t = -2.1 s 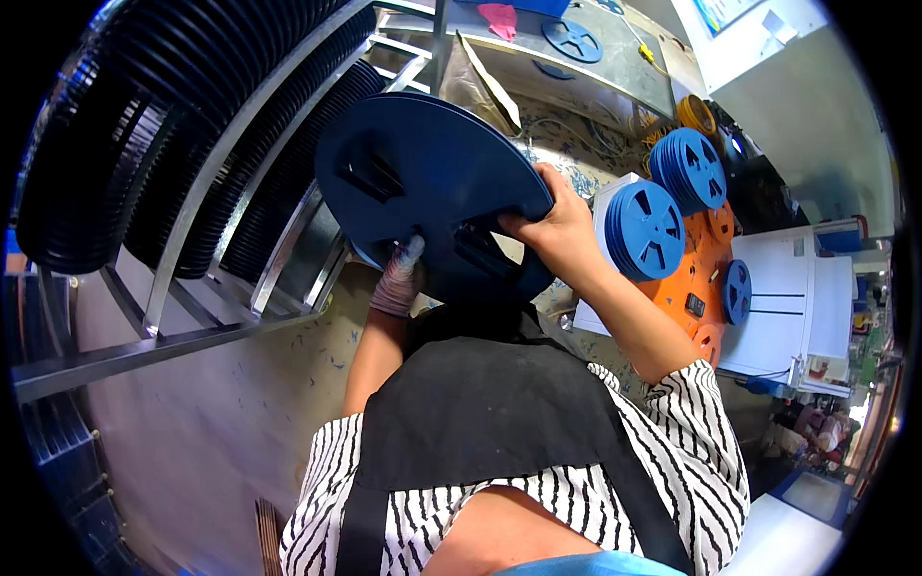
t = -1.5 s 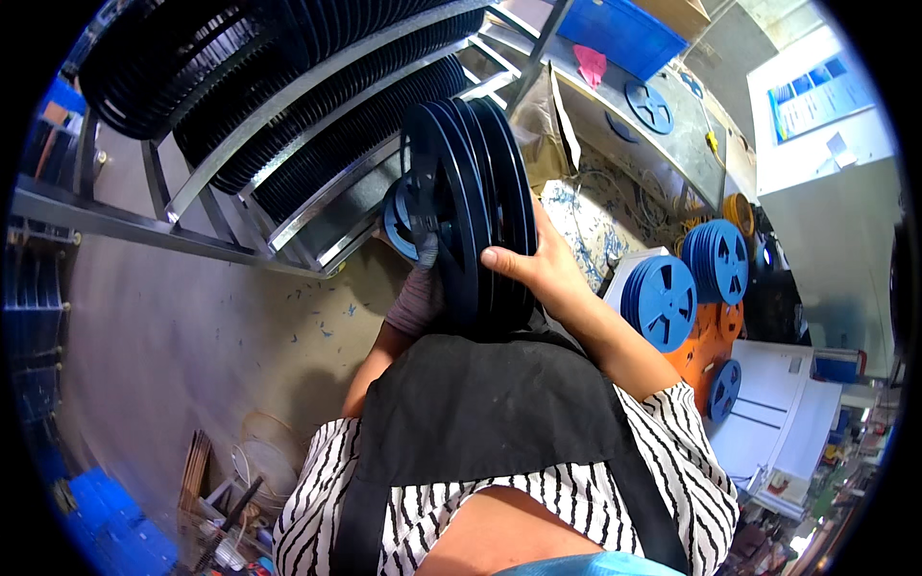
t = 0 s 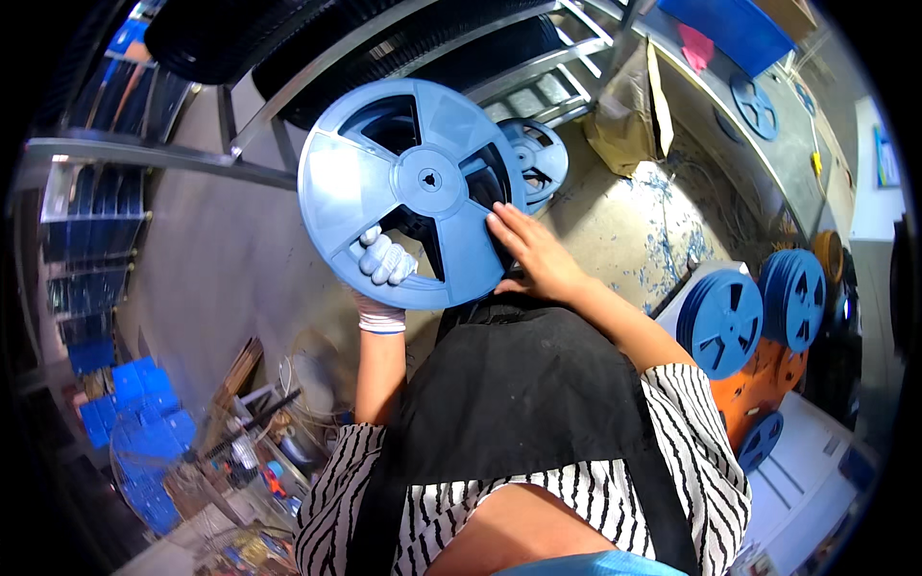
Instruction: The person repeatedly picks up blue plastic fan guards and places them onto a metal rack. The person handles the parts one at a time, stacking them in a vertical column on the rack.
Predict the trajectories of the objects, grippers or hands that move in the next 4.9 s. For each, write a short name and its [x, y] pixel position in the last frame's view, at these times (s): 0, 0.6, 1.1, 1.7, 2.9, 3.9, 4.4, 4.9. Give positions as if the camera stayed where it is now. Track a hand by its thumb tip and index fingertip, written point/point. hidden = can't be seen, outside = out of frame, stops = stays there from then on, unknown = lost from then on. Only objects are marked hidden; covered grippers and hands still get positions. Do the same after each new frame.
stack of blue plastic reels: [415, 209] [419, 292] [395, 265] [372, 290] [313, 275] [241, 278] [238, 282] [238, 268]
blue plastic reel: [426, 181] [442, 217] [462, 150] [381, 8] [329, 18] [336, 201] [335, 200] [336, 192]
left hand: [342, 247]/[366, 241] [340, 310]/[374, 288] [326, 281]/[355, 273] [328, 286]/[347, 282] [291, 282]/[300, 272] [289, 315]/[289, 290] [291, 316]/[289, 289] [288, 307]/[289, 278]
right hand: [502, 286]/[491, 218] [570, 275]/[558, 249] [566, 161]/[550, 161] [594, 39]/[559, 42] [464, 16]/[442, 20] [310, 148]/[312, 150] [307, 150]/[314, 153] [307, 140]/[314, 145]

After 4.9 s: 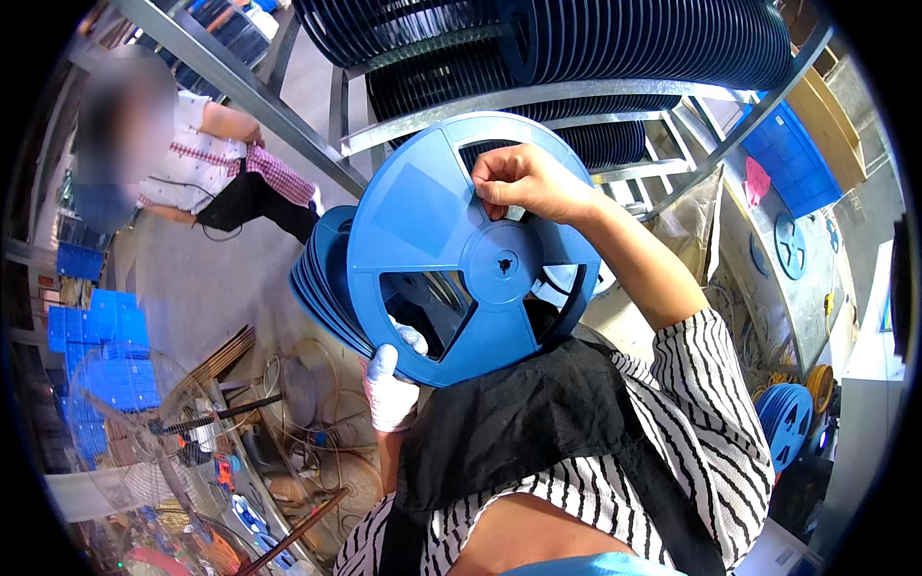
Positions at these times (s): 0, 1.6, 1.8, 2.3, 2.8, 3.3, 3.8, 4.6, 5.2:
stack of blue plastic reels: [336, 284] [383, 304] [376, 320] [369, 322] [374, 303] [360, 280] [355, 342] [346, 353] [374, 354]
blue plastic reel: [493, 258] [482, 125] [529, 19] outside outside [511, 20] stops
blue plastic reel: hidden hidden hidden hidden hidden [379, 266] [396, 260] [415, 241] [429, 206]
left hand: [389, 349]/[390, 315] [363, 319]/[364, 301] [350, 334]/[351, 318] [345, 334]/[344, 322] [350, 315]/[351, 303] [320, 323]/[325, 306] [318, 382]/[325, 349] [333, 355]/[336, 327] [334, 352]/[337, 337]
right hand: [479, 191]/[481, 198] [712, 191]/[619, 160] [681, 111]/[623, 83] [584, 20]/[567, 23] [536, 34]/[527, 3] [467, 327]/[438, 279] [505, 280]/[487, 280] [540, 302]/[514, 269] [558, 161]/[539, 179]

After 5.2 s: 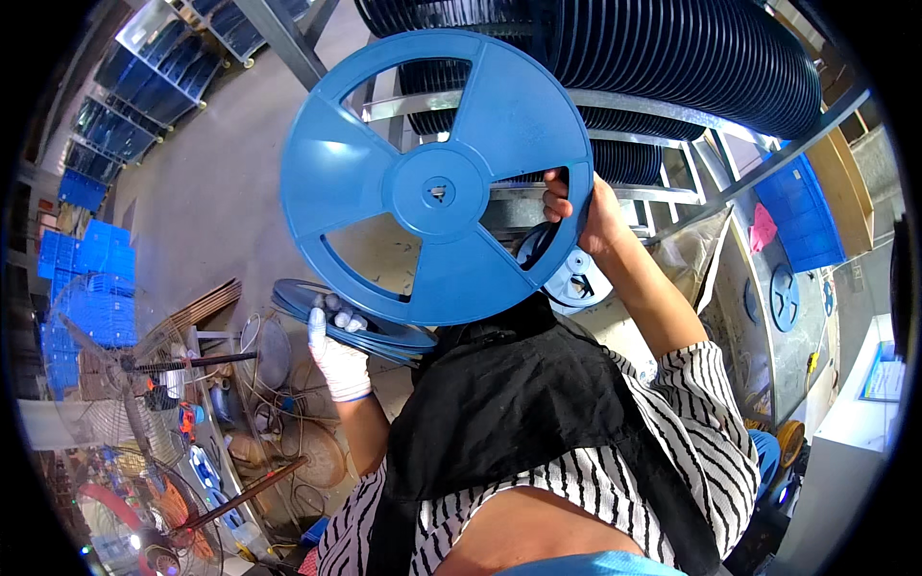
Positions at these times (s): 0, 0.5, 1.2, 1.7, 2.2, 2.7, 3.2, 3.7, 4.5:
stack of blue plastic reels: [354, 321] [351, 322] [349, 297] [341, 294] [340, 269] [331, 299] [314, 334] [308, 323] [346, 332]
blue plastic reel: [436, 186] [474, 148] [591, 3] [557, 12] [554, 20] stops
blue plastic reel: hidden hidden hidden hidden hidden [356, 256] [379, 212] [403, 226] [467, 160]
left hand: [316, 311]/[321, 297] [314, 315]/[319, 298] [317, 291]/[323, 276] [316, 282]/[322, 269] [320, 275]/[330, 260] [269, 349]/[280, 323] [302, 319]/[304, 287] [305, 310]/[316, 276] [302, 313]/[315, 286]
right hand: [573, 163]/[551, 176] [599, 146]/[579, 155] [644, 49]/[634, 48] [572, 31]/[586, 3] [457, 252]/[440, 211] [474, 291]/[453, 281] [518, 244]/[494, 239] [536, 301]/[513, 270] [609, 161]/[588, 167]

